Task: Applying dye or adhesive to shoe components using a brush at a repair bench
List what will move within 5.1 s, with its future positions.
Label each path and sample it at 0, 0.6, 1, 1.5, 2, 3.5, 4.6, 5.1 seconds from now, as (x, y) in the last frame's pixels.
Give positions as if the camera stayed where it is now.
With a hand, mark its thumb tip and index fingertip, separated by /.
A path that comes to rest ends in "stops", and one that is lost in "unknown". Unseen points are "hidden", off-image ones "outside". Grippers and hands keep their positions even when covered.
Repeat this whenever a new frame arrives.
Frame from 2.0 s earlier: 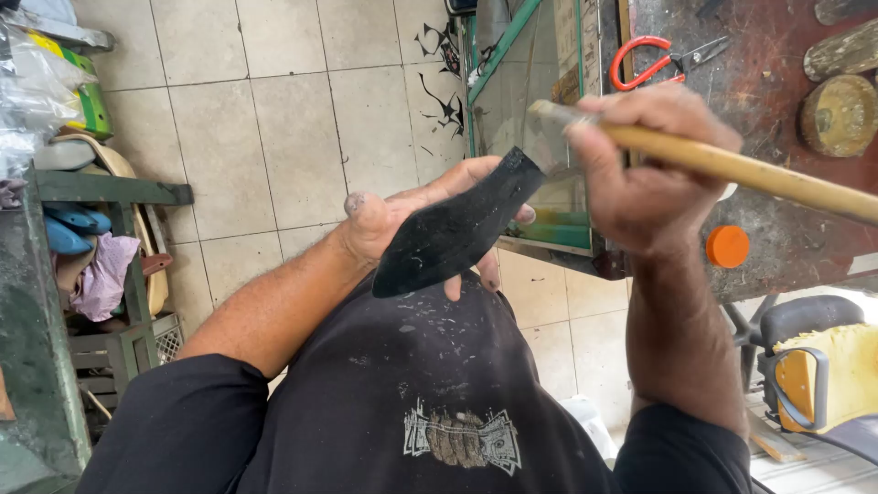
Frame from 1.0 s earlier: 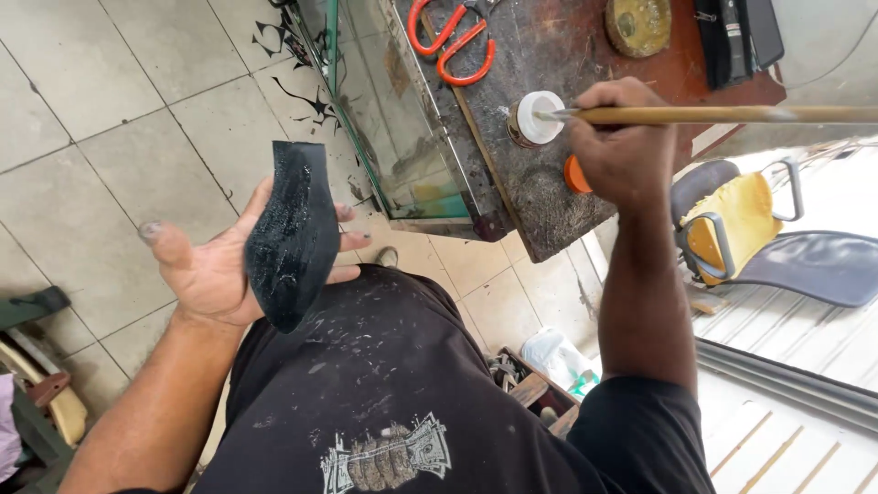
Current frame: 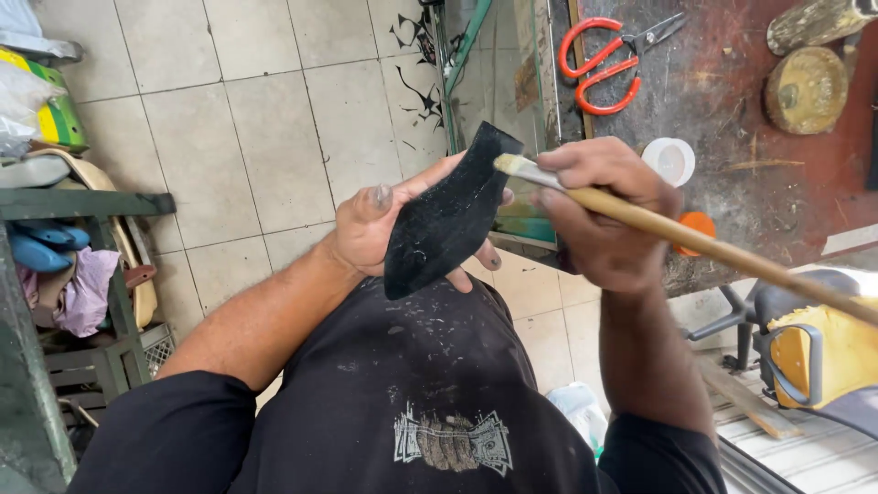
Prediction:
black shoe sole: (447, 215) (395, 209) (371, 189) (356, 214) (367, 225) (363, 216) (379, 231) (367, 230)
long wooden-handled brush: (686, 237) (653, 196) (588, 279) (622, 195) (618, 126) (626, 246) (606, 158) (580, 169)
left hand: (388, 201)/(489, 159) (301, 199)/(430, 150) (250, 177)/(424, 135) (226, 193)/(410, 161) (277, 227)/(423, 166) (234, 173)/(409, 149) (284, 220)/(422, 175) (282, 219)/(413, 167)
right hand: (541, 188)/(562, 182) (519, 152)/(532, 162) (427, 228)/(440, 245) (498, 157)/(506, 198) (474, 100)/(504, 105) (526, 166)/(516, 189) (494, 125)/(520, 125) (443, 151)/(467, 147)

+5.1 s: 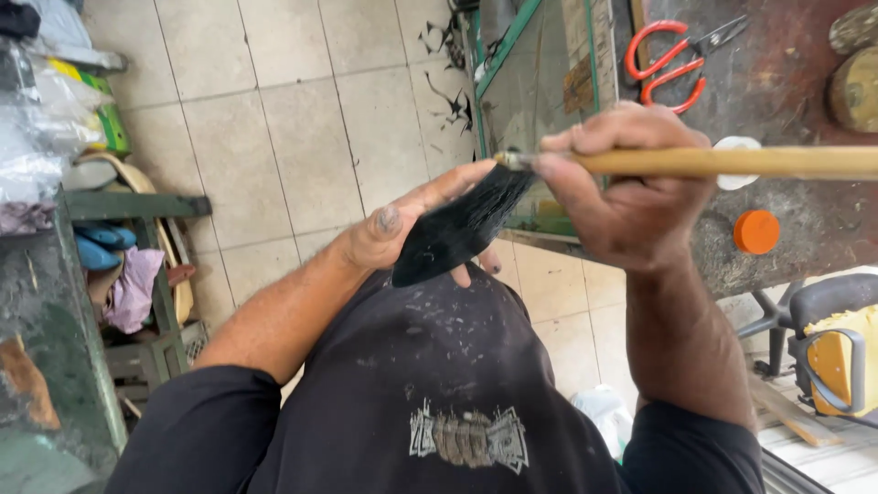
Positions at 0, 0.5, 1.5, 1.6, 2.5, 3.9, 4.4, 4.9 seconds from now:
black shoe sole: (461, 225) (455, 204) (459, 199) (451, 194) (457, 218) (421, 168) (398, 121) (383, 115)
long wooden-handled brush: (693, 162) (690, 221) (676, 231) (672, 245) (712, 111) (670, 103) (606, 99) (767, 263)
left hand: (395, 214)/(497, 166) (344, 169)/(473, 134) (366, 156)/(490, 137) (354, 151)/(482, 129) (372, 175)/(493, 161) (320, 107)/(470, 114) (325, 50)/(442, 71) (316, 60)/(422, 96)
right hand: (545, 148)/(576, 143) (559, 198)/(558, 215) (551, 199)/(571, 229) (543, 228)/(549, 237) (571, 77)/(600, 86) (575, 71)/(612, 76) (542, 71)/(566, 70) (713, 184)/(679, 209)

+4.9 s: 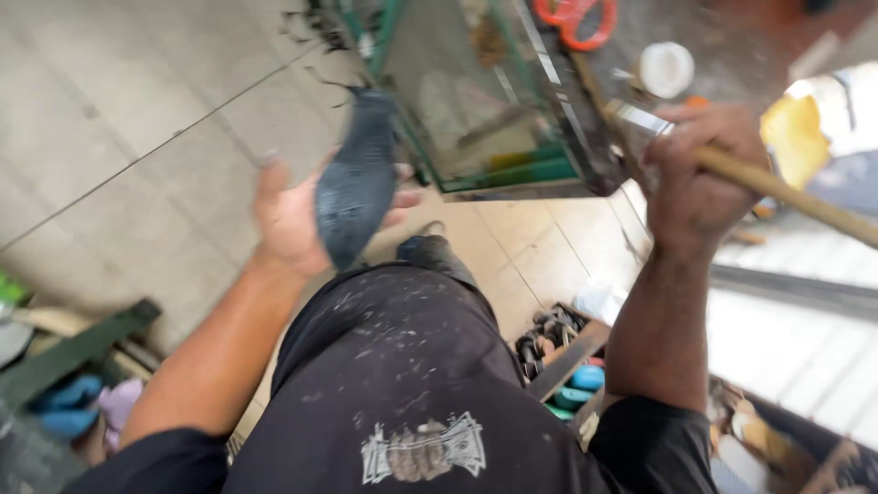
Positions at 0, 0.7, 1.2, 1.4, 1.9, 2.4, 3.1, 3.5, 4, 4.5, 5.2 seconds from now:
black shoe sole: (357, 181) (463, 113) (502, 49) (507, 31) (526, 10) outside (533, 20) (524, 39) (493, 38) (493, 33) outside
long wooden-handled brush: (752, 177) (851, 65) (805, 60) (803, 89) (717, 53) (722, 48) (781, 2) outside (671, 141) (722, 21) (681, 97)
left hand: (273, 165)/(379, 142) (410, 116)/(470, 90) (464, 48)/(516, 33) (469, 30)/(524, 20) outside outside outside/(553, 0) (463, 13)/(539, 20) (423, 5)/(502, 19) (410, 11)/(502, 5) outside/(512, 16)
right hand: (678, 121)/(660, 155) (688, 69)/(699, 59) (728, 51)/(750, 50) (811, 59)/(791, 60) (565, 43)/(598, 35) (576, 41)/(600, 47) outside outside (504, 44)/(532, 61) outside (558, 67)/(559, 83)

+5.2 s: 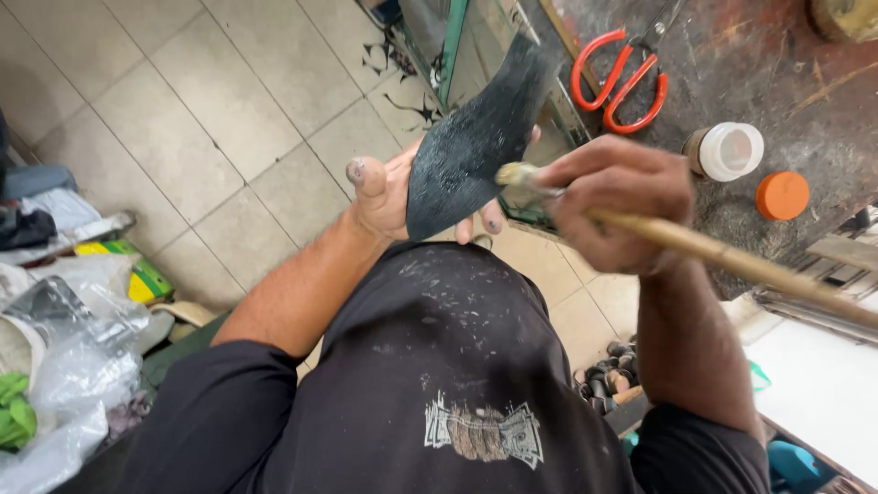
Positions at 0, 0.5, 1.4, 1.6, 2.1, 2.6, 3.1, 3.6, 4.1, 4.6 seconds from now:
black shoe sole: (475, 144) (482, 172) (477, 207) (465, 202) (450, 193) (435, 173) (398, 138) (315, 107) outside outside
long wooden-handled brush: (693, 244) (698, 248) (708, 121) (712, 131) (681, 147) (629, 190) (555, 132) (496, 78) outside outside
left hand: (351, 171)/(517, 138) (371, 206)/(504, 123) (404, 173)/(513, 143) (370, 161)/(497, 139) (331, 136)/(486, 128) (307, 104)/(453, 101) (250, 40)/(386, 49) (266, 39)/(326, 26) outside outside
right hand: (558, 197)/(558, 214) (547, 182)/(567, 187) (528, 121)/(553, 130) (552, 133)/(585, 133) (539, 140)/(558, 141) (508, 177)/(506, 191) (435, 116)/(437, 140) outside/(360, 11) outside outside

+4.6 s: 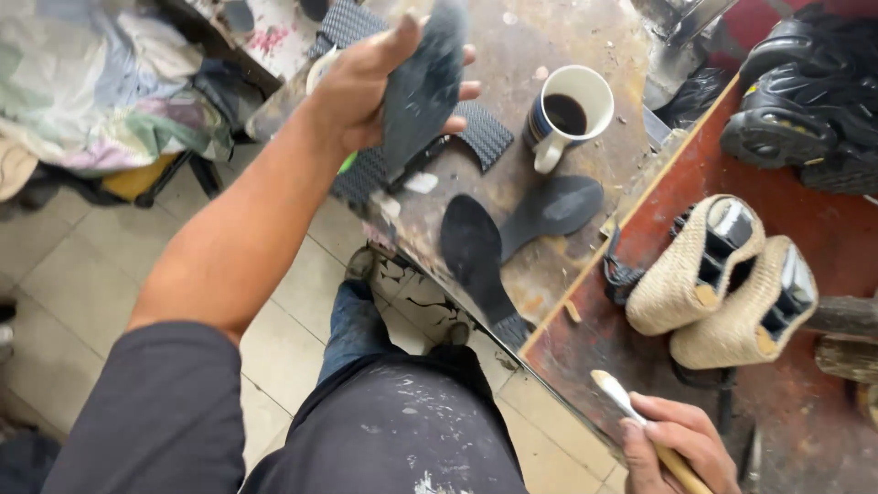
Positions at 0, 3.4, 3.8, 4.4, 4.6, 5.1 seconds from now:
black shoe sole: (423, 85) outside hidden hidden hidden hidden
long wooden-handled brush: (683, 471) hidden outside outside outside outside
beige pointed sandal with black heel: hidden outside (196, 143) outside outside outside
left hand: (406, 37)/(458, 37) outside (62, 179)/(206, 143) (364, 488)/(485, 485) outside outside

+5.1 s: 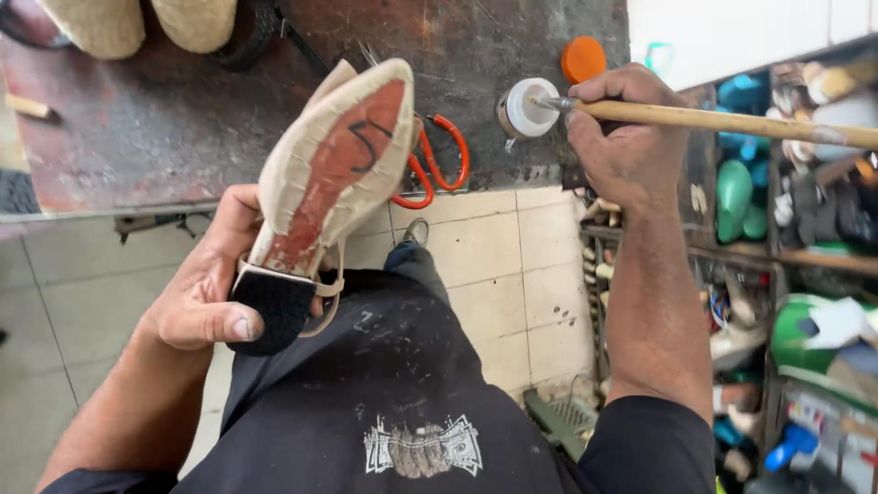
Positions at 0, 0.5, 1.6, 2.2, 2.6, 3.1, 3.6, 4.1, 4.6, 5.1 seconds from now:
long wooden-handled brush: (713, 121) (685, 51) (656, 294) (680, 349) (693, 346) (704, 353) (717, 379) (706, 380) (702, 381) (692, 380)
beige pointed sandal with black heel: (322, 199) (381, 239) (420, 322) (505, 381) (519, 382) (533, 389) (541, 398) (548, 395) (543, 369) (529, 337)
left hand: (252, 328)/(288, 218) (412, 374)/(362, 271) (331, 433)/(395, 290) outside/(471, 335) outside/(484, 336) outside/(495, 345) outside/(501, 351) outside/(507, 348) outside/(503, 334) (525, 453)/(490, 315)
right hand: (578, 109)/(582, 98) (563, 93)/(571, 90) (564, 302)/(589, 279) (553, 374)/(574, 360) (552, 357)/(582, 359) (561, 359)/(590, 362) (560, 387)/(594, 388) (570, 385)/(598, 398) (573, 391)/(599, 396) (572, 401)/(595, 400)

